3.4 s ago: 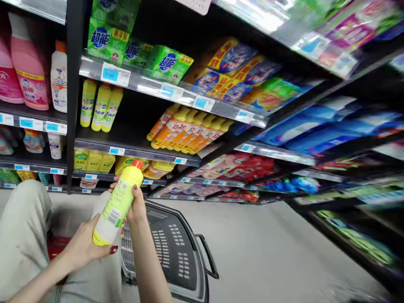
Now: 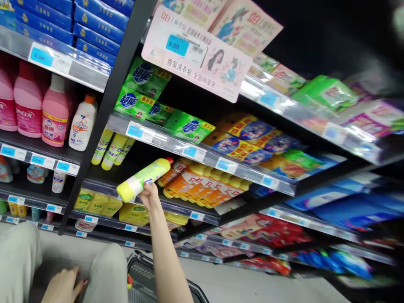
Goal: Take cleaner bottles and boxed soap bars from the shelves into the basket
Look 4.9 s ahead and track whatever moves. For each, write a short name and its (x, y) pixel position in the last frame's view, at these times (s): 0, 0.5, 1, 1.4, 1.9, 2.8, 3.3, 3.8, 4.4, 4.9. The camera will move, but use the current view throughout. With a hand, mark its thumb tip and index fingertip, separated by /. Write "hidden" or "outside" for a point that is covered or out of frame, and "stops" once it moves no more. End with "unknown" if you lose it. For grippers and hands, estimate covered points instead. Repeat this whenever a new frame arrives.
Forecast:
yellow cleaner bottle with red cap: (145, 179) outside (137, 296) (114, 281) outside hidden hidden hidden hidden outside
yellow cleaner bottle with red cap: (114, 151) (114, 151) (114, 151) (114, 151) (114, 151) (114, 151) (114, 151) (113, 151) (112, 256) outside
left hand: (80, 281)/(82, 275) outside outside (81, 289)/(83, 281) (71, 287)/(76, 266) (61, 298)/(66, 276) outside/(66, 278) (58, 298)/(65, 279) (82, 301)/outside outside
right hand: (141, 180)/(140, 178) outside/(115, 263) (187, 278)/(167, 259) (169, 275)/(165, 277) outside unknown

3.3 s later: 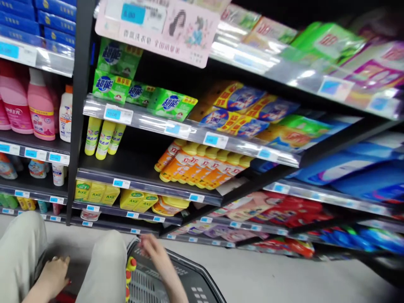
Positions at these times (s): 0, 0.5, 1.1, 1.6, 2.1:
yellow cleaner bottle with red cap: (105, 139) (102, 140) (96, 228) (110, 269) (125, 280)
left hand: (63, 281)/(69, 258) (61, 273)/(68, 259) (65, 262)/(98, 269) outside (84, 280)/(84, 264)
right hand: (141, 221)/(139, 224) (96, 140)/(108, 141) (102, 210)/(89, 209) (132, 252)/(112, 226) (170, 279)/(169, 275)

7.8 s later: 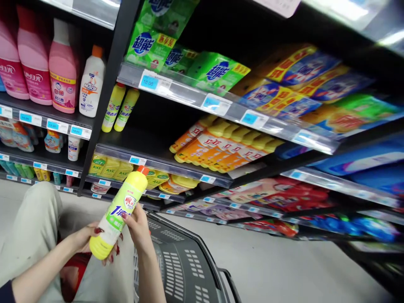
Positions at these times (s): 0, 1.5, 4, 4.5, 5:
yellow cleaner bottle with red cap: (120, 213) (136, 221) hidden hidden hidden
yellow cleaner bottle with red cap: (113, 108) (113, 108) (119, 110) (129, 173) (142, 210)
left hand: (105, 232)/(119, 235) (114, 257)/(117, 237) unknown
right hand: (120, 212)/(122, 199) (156, 198)/(160, 197) (109, 116)/(117, 116) (140, 165)/(122, 167) (153, 196)/(127, 190)

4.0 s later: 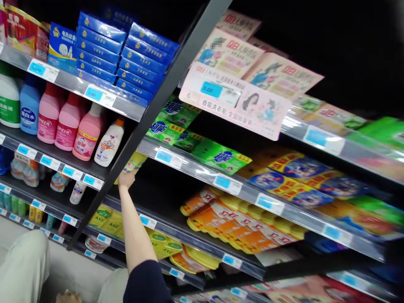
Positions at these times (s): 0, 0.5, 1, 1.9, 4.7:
yellow cleaner bottle with red cap: (131, 167) (155, 282) hidden hidden hidden
right hand: (120, 168)/(127, 168) (155, 246)/(132, 241) outside/(141, 285) outside (135, 168)/(141, 170)

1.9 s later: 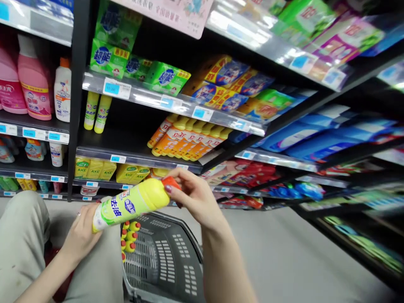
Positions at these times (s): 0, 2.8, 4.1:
yellow cleaner bottle with red cap: (102, 114) (102, 116) (127, 220)
left hand: (101, 221)/(101, 203) (77, 225)/(79, 214) (99, 235)/(95, 220)
right hand: (160, 184)/(165, 186) (100, 118)/(107, 118) (157, 194)/(152, 194)

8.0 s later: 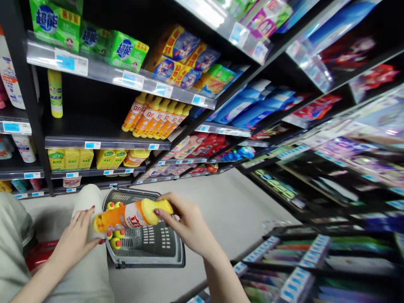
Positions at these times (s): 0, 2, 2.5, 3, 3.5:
orange dish soap bottle with yellow cap: (133, 215) hidden hidden (120, 245) (120, 245)
orange dish soap bottle with yellow cap: (145, 119) (137, 114) (124, 130) (99, 209) (113, 203)
right hand: (154, 207)/(155, 207) (127, 114)/(140, 111) (121, 129)/(123, 129) (110, 200)/(100, 185) (141, 174)/(128, 168)

